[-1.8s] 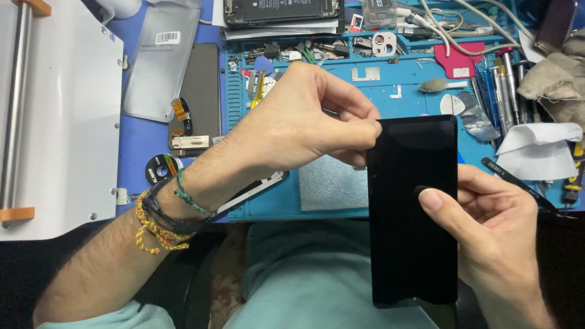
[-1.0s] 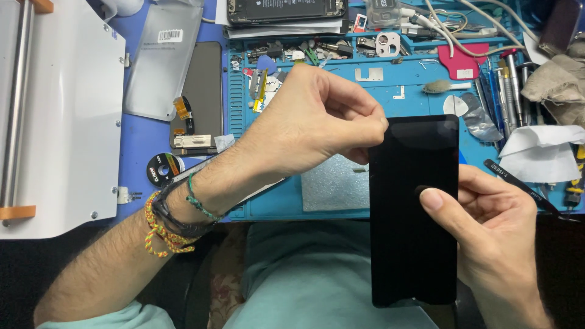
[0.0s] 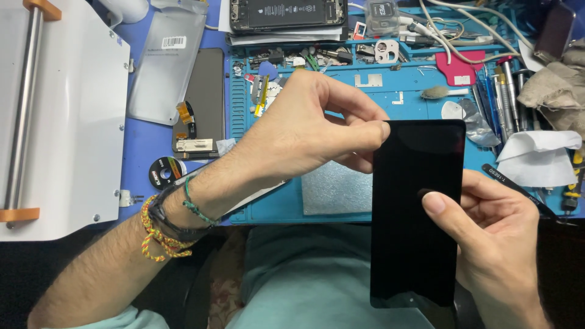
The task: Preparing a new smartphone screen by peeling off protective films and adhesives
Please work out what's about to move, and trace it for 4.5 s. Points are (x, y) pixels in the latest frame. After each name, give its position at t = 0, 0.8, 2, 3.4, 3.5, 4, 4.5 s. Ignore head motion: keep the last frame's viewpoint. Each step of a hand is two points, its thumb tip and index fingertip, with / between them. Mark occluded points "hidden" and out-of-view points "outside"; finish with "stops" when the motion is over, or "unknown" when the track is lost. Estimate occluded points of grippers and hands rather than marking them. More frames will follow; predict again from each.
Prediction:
left hand: (384, 132)/(393, 142) (378, 130)/(388, 139) (368, 129)/(379, 141) (382, 136)/(383, 151) (382, 137)/(382, 150) (381, 144)/(374, 158) (385, 144)/(352, 154)

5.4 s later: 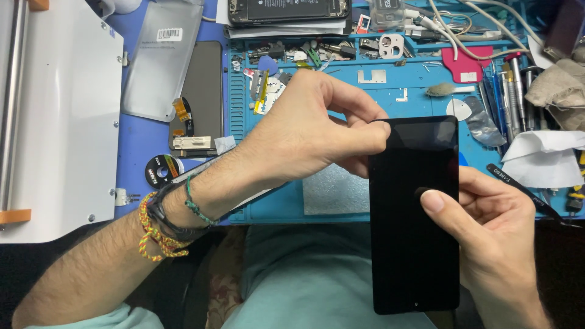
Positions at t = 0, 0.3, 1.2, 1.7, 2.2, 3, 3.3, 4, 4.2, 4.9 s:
left hand: (381, 134)/(391, 145) (386, 133)/(387, 148) (381, 134)/(393, 144) (387, 134)/(392, 147) (386, 139)/(386, 147) (386, 132)/(401, 137) (388, 135)/(389, 145) (404, 119)/(402, 139) (394, 134)/(399, 147) (392, 137)/(397, 149)

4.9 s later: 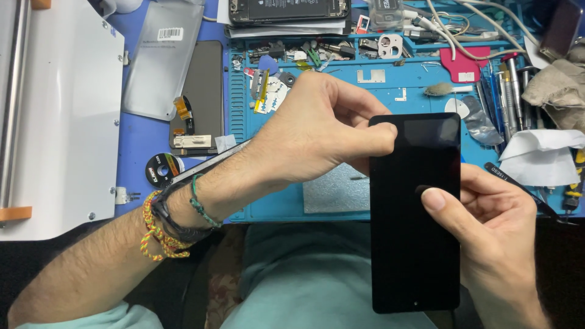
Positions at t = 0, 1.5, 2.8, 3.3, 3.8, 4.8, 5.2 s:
left hand: (392, 134)/(397, 146) (398, 154)/(385, 164) (407, 145)/(364, 158) (407, 151)/(377, 163) (398, 140)/(400, 153) (407, 134)/(407, 144) (401, 134)/(402, 148)

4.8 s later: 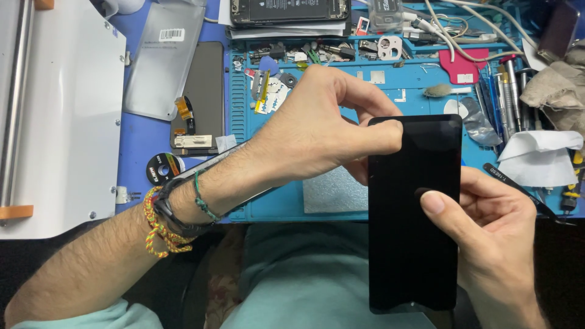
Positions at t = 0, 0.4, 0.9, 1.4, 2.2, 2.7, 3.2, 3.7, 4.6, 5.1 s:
left hand: (407, 133)/(407, 143) (401, 133)/(402, 147) (387, 133)/(399, 145) (378, 138)/(386, 146) (381, 137)/(392, 146) (389, 135)/(394, 144) (389, 135)/(397, 143) (398, 134)/(394, 145) stops
right hand: (427, 196)/(426, 175) (430, 196)/(427, 178) (419, 198)/(420, 174) (413, 198)/(413, 179) stops

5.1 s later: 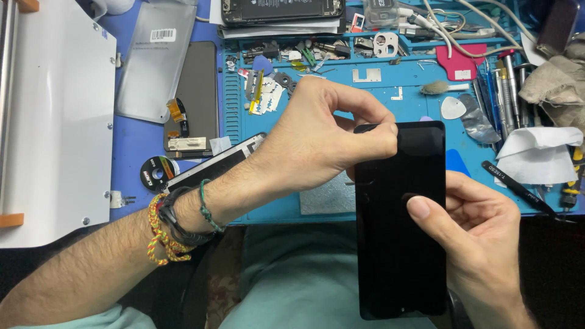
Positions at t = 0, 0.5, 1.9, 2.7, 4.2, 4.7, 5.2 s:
left hand: (394, 134)/(389, 148) (390, 147)/(390, 162) (392, 158)/(386, 170) (402, 143)/(393, 167) (391, 139)/(395, 154) (399, 138)/(400, 151) (394, 142)/(401, 151)

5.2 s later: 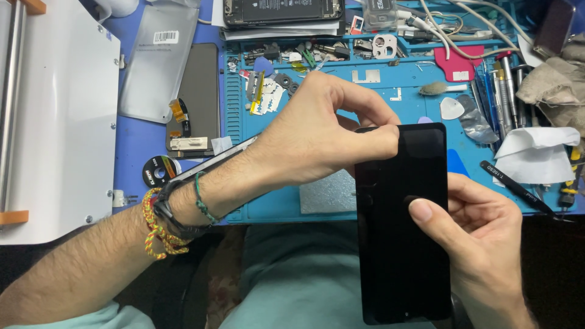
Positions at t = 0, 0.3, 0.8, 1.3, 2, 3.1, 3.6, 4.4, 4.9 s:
left hand: (392, 139)/(399, 148) (394, 139)/(398, 151) (399, 135)/(397, 146) (395, 133)/(404, 143) (401, 137)/(404, 149) (405, 153)/(386, 166) (411, 158)/(379, 166) (400, 139)/(395, 147) (406, 140)/(410, 153)

